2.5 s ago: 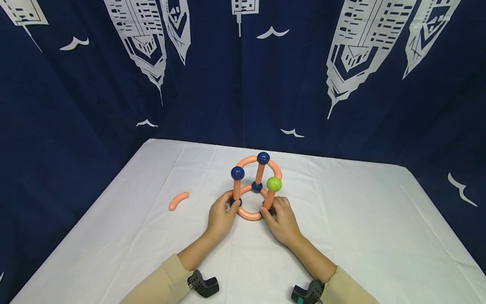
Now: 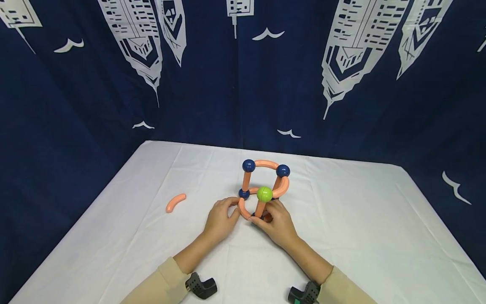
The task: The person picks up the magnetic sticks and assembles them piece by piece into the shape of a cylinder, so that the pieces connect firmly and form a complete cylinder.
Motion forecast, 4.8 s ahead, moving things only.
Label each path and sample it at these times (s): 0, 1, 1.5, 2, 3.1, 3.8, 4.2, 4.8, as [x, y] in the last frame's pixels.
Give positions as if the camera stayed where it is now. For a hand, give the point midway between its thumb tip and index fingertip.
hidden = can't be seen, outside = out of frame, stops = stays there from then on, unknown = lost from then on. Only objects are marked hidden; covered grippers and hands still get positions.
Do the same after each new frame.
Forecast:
curved peach magnetic stick: [175, 201] [176, 200] [177, 200] [184, 192] [222, 192] [240, 182] [242, 181] [246, 184]
left hand: [246, 203] [188, 198] [184, 200] [192, 194] [234, 186] [250, 176] stops

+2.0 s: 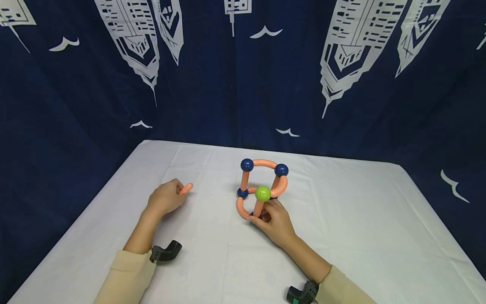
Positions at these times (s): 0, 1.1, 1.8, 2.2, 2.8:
curved peach magnetic stick: [182, 192] [220, 192] [239, 182] [240, 180] [245, 184]
left hand: [190, 194] [232, 186] [248, 176] stops

